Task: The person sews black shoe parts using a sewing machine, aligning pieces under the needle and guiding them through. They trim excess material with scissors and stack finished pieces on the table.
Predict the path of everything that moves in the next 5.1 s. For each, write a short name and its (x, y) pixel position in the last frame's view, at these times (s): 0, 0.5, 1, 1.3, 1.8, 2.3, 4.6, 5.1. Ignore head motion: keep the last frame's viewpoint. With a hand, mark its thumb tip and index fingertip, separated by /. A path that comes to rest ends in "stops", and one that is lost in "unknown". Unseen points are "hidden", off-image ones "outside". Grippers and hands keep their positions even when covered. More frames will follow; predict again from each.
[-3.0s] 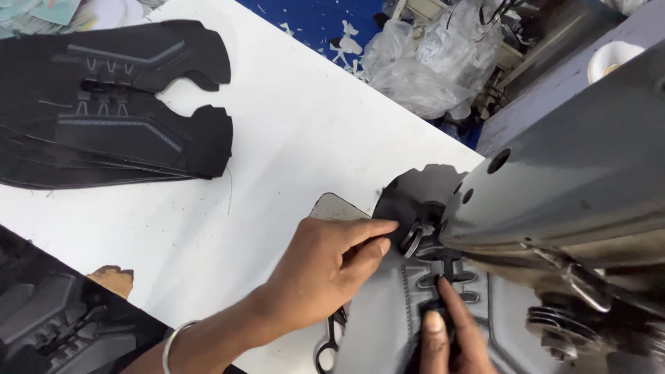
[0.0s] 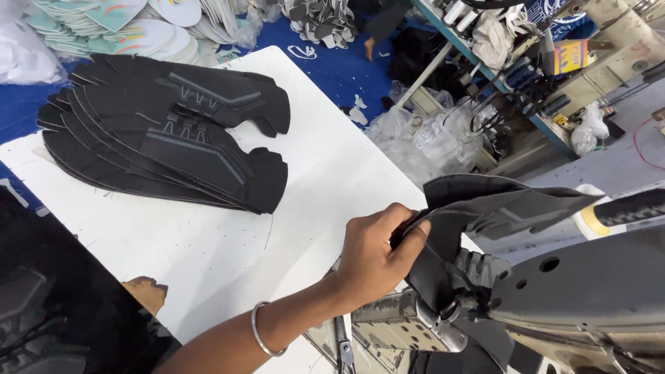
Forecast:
black shoe upper with toe cap: (473, 255) (472, 255) (500, 268) stops
curved dark grey toe cap piece: hidden hidden hidden hidden hidden (338, 370) outside outside
left hand: (426, 226)/(416, 230) (416, 232)/(410, 216) (370, 198)/(374, 215) (339, 204)/(342, 198) (330, 204)/(335, 199) outside outside outside

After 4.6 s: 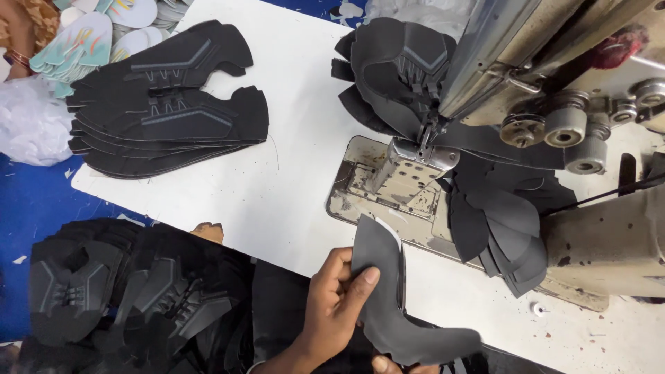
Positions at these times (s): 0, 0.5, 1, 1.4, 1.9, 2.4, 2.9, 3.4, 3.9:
black-handled scissors: hidden hidden (411, 308) (413, 309) (419, 310) (429, 315) (415, 318) (420, 319) (421, 321)
curved dark grey toe cap piece: (387, 317) (386, 322) (377, 325) (365, 329) (360, 335) (360, 336) (365, 340) (360, 341) (356, 342)
left hand: (372, 273)/(373, 270) (380, 280)/(380, 274) (376, 281)/(370, 275) (373, 285)/(366, 281) (377, 298)/(364, 298) (375, 294)/(362, 299) (377, 296)/(373, 296) (375, 296)/(366, 299) (372, 299)/(355, 305)

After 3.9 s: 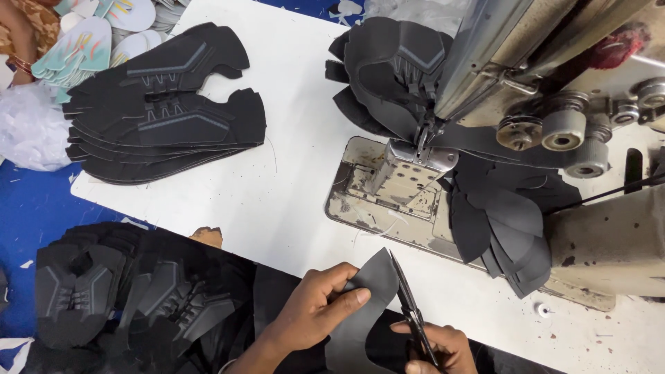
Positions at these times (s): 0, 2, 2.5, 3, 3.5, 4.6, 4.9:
black-handled scissors: (412, 316) hidden (445, 277) stops
curved dark grey toe cap piece: (350, 338) hidden hidden (457, 316) (397, 298) (364, 276) (363, 277)
black shoe upper: (162, 97) (146, 119) (96, 190) (313, 257) (321, 232) (328, 241) (328, 255)
left hand: (366, 294)/(349, 301) (126, 124)/(95, 117) (37, 192)/(51, 175) (365, 263)/(359, 250) (348, 264)/(356, 256) (340, 272)/(350, 252) (345, 278)/(354, 255)

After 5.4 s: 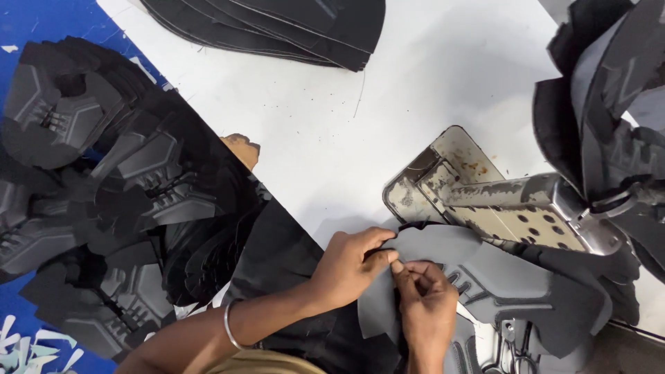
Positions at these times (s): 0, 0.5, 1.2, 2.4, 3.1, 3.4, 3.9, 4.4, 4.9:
curved dark grey toe cap piece: (400, 255) (399, 253) (408, 249) (431, 326) (422, 327) (423, 321) (424, 322) (432, 351) (428, 342)
black shoe upper: (478, 306) (479, 304) (481, 307) outside outside outside outside outside outside
left hand: (395, 257)/(392, 235) (384, 261)/(395, 234) (400, 254)/(395, 235) (378, 326)/(375, 301) (400, 329)/(401, 310) (409, 327)/(409, 318) (411, 329)/(409, 333) (403, 344)/(419, 341) (400, 347)/(406, 329)
right hand: (398, 266)/(399, 270) (404, 267)/(404, 271) (400, 264)/(401, 271) (545, 363)/(529, 343) (517, 356)/(511, 350) (523, 342)/(509, 341) (528, 340)/(516, 347) outside outside/(528, 363)

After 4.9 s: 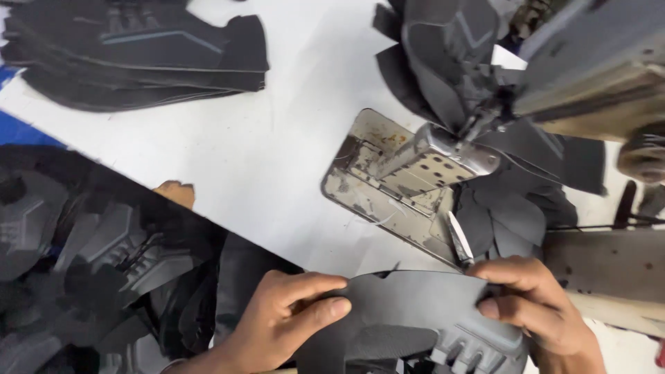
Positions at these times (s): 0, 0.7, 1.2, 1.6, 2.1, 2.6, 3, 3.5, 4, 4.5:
curved dark grey toe cap piece: (379, 299) (388, 308) (387, 298) (396, 303) (394, 338) (418, 222) (404, 146) (407, 144) (363, 167) (386, 173)
black shoe upper: (449, 355) (474, 351) (434, 358) (441, 362) (443, 359) (448, 260) (462, 195) (456, 193) (450, 214) (479, 189)
left hand: (342, 308)/(348, 293) (329, 312)/(325, 291) (373, 301)/(372, 278) (386, 306)/(389, 286) (367, 331)/(402, 297) (389, 247)/(423, 223) (422, 145)/(445, 134) (412, 143)/(438, 133) (415, 135)/(443, 121) (421, 140)/(439, 122)
right hand: (492, 311)/(476, 287) (463, 314)/(465, 300) (438, 292)/(439, 294) (433, 292)/(432, 295) (438, 319)/(436, 306) (489, 230)/(500, 210) (505, 164)/(507, 152) (504, 159)/(501, 149) (510, 179)/(504, 163) (435, 246)/(439, 228)

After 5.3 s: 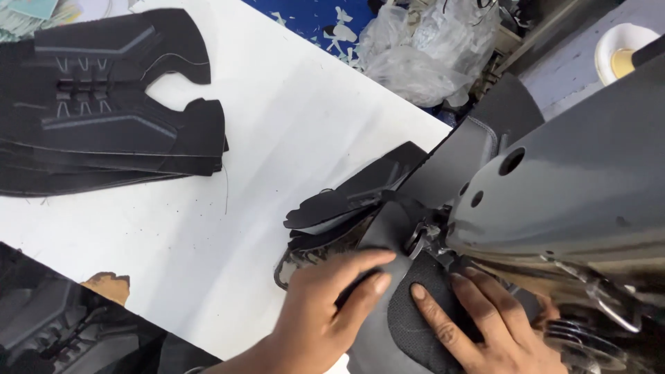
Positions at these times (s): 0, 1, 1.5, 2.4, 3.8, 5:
black shoe upper with toe cap: (353, 197) (362, 185) (371, 194) (322, 131) (295, 288) outside
black-handled scissors: hidden hidden hidden (326, 274) hidden (316, 331)
curved dark grey toe cap piece: (379, 291) (413, 291) stops
black shoe upper: (457, 249) (454, 223) stops
left hand: (381, 273)/(382, 253) (322, 170)/(293, 161) (328, 209)/(293, 175) (242, 195)/(236, 173) unknown

